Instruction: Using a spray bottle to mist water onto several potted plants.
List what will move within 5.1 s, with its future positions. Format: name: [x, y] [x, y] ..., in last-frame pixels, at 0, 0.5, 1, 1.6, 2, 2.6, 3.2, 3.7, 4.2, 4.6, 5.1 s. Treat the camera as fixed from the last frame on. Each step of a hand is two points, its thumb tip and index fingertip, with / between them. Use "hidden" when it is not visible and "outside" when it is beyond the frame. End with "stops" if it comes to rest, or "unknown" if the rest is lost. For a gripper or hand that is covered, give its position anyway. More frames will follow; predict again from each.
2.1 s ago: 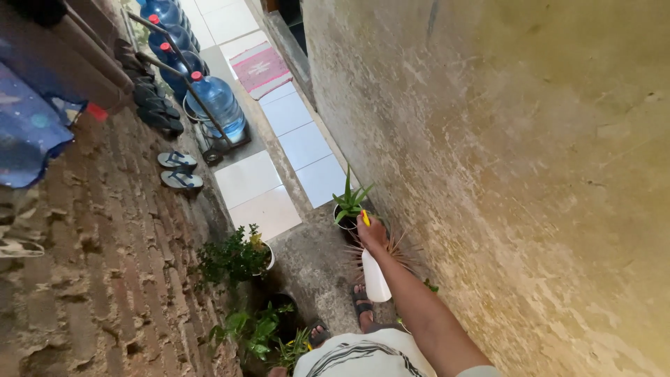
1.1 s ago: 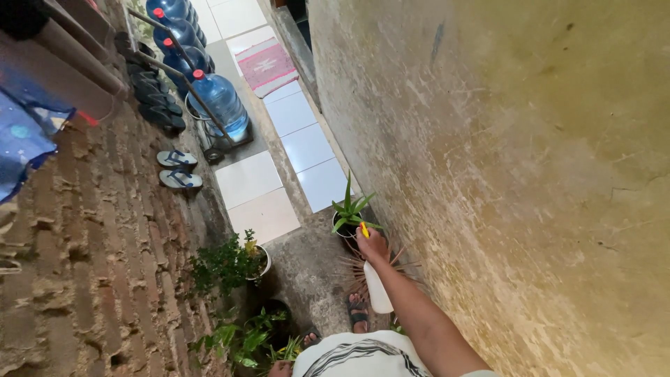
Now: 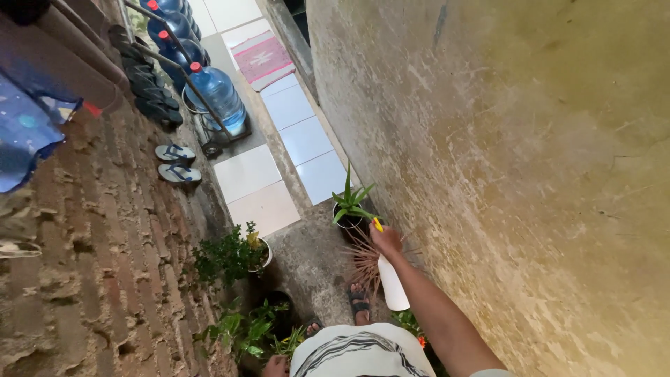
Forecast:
white spray bottle with red and yellow trigger: [392, 278] [393, 282] [357, 294] [346, 309] [376, 309] [411, 289] [414, 273] [425, 287] [430, 326] [432, 369] outside
left hand: [287, 352]/[288, 356] [280, 357]/[281, 361] [275, 364]/[279, 366] [276, 373]/outside outside [274, 376]/outside [274, 376]/outside outside outside outside outside
right hand: [371, 220]/[373, 237] [379, 226]/[380, 238] [358, 236]/[355, 247] [343, 250]/[340, 263] [366, 250]/[364, 260] [397, 226]/[392, 235] [400, 210]/[396, 219] [411, 224]/[405, 227] [421, 261]/[419, 275] [430, 299]/[423, 315] [446, 343]/[434, 354]

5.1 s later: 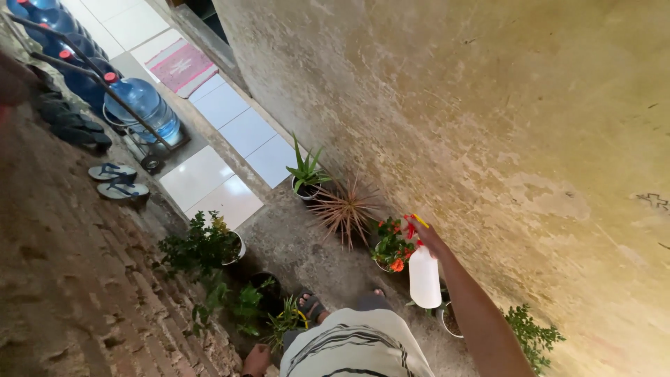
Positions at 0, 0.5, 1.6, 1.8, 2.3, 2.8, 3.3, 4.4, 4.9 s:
white spray bottle with red and yellow trigger: [423, 272] [451, 284] [502, 320] [503, 325] [504, 339] [497, 345] [501, 351] outside outside
left hand: [271, 342]/[268, 348] [321, 357]/[322, 362] outside outside outside outside outside outside outside
right hand: [407, 216]/[402, 231] [431, 227]/[426, 244] [478, 264]/[481, 281] [481, 269]/[476, 283] [475, 283]/[482, 302] [469, 292]/[465, 305] [472, 298]/[468, 309] [507, 346]/[499, 357] [517, 373]/outside

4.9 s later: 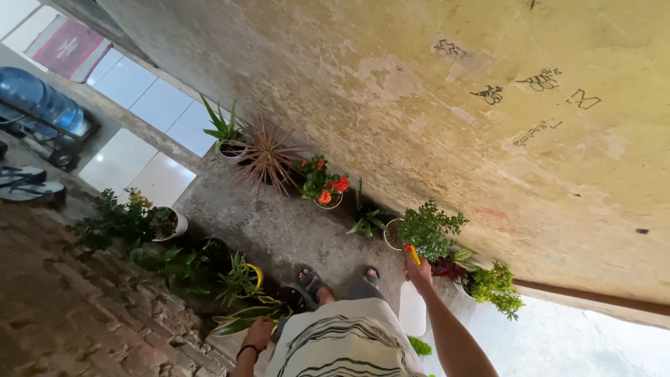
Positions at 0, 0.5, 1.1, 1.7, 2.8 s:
white spray bottle with red and yellow trigger: [412, 304] [442, 316] [476, 327] [490, 336] outside
left hand: [270, 319]/[272, 322] [311, 320]/[311, 320] [340, 346]/[341, 344] [343, 321]/[344, 322] [378, 300]/[374, 301]
right hand: [406, 249]/[405, 267] [431, 263]/[424, 275] [460, 280]/[453, 285] [499, 287]/[485, 292] [548, 342]/[525, 346]

